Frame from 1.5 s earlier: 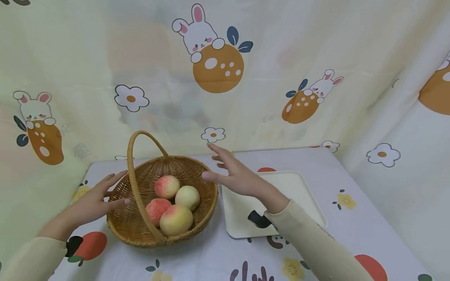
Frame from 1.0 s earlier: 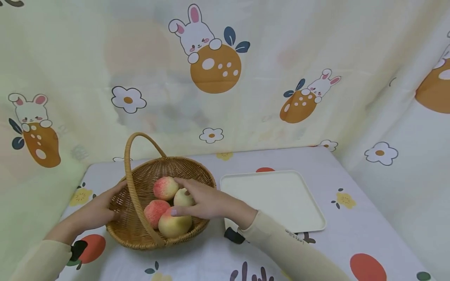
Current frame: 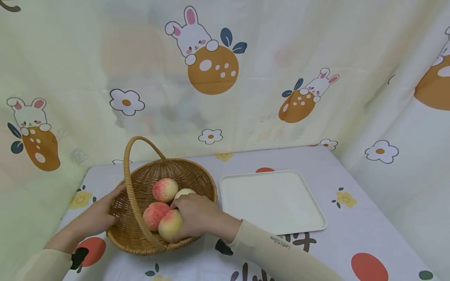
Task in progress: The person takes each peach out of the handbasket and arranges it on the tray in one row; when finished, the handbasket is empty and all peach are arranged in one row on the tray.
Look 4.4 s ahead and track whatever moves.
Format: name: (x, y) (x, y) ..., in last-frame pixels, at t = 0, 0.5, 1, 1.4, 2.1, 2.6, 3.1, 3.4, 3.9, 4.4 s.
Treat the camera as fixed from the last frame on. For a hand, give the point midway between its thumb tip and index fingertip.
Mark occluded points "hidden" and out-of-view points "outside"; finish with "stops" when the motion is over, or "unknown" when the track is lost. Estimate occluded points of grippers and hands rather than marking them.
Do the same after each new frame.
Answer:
large yellow peach: (172, 226) (184, 190) (232, 171) (238, 194) (232, 196) stops
pale peach with pink speckles: (184, 194) (184, 194) (184, 194) (184, 194) (184, 194) (184, 194) (184, 194) (173, 204) (175, 204) (178, 203)
right hand: (181, 222) (192, 185) (240, 167) (243, 190) (236, 179) (195, 152) (178, 182) (185, 197) (190, 201) (194, 199)

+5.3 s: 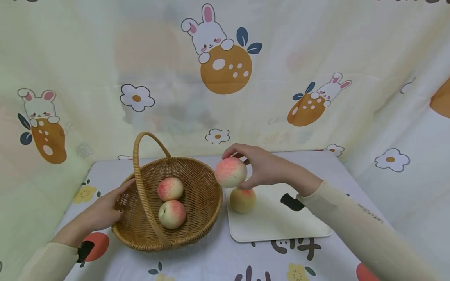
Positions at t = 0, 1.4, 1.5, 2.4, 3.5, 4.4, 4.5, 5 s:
pale peach with pink speckles: (231, 173) (268, 198) (268, 198) hidden (270, 197) stops
red and cream peach: (172, 214) (172, 214) (172, 214) (172, 214) (172, 219) (174, 226) (174, 225) (182, 204)
right hand: (239, 172) (272, 198) (269, 193) (188, 180) (184, 213) (183, 223) (182, 225) (191, 202)

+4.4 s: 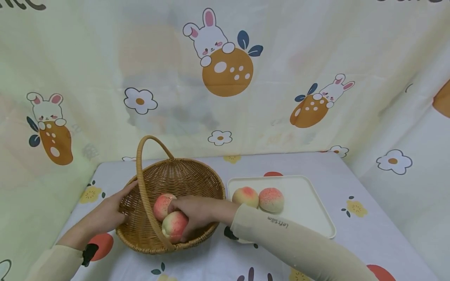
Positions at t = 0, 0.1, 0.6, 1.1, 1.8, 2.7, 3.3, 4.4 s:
red and cream peach: (175, 226) (175, 226) (183, 205) (226, 178) (291, 176) (294, 197) stops
right hand: (185, 224) (184, 226) (192, 203) (230, 176) (291, 172) (296, 194) (282, 176) (172, 185)

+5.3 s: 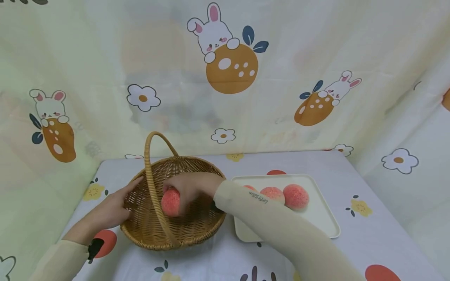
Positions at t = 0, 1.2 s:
pink and yellow peach: (172, 202) (306, 168)
right hand: (182, 203) (306, 165)

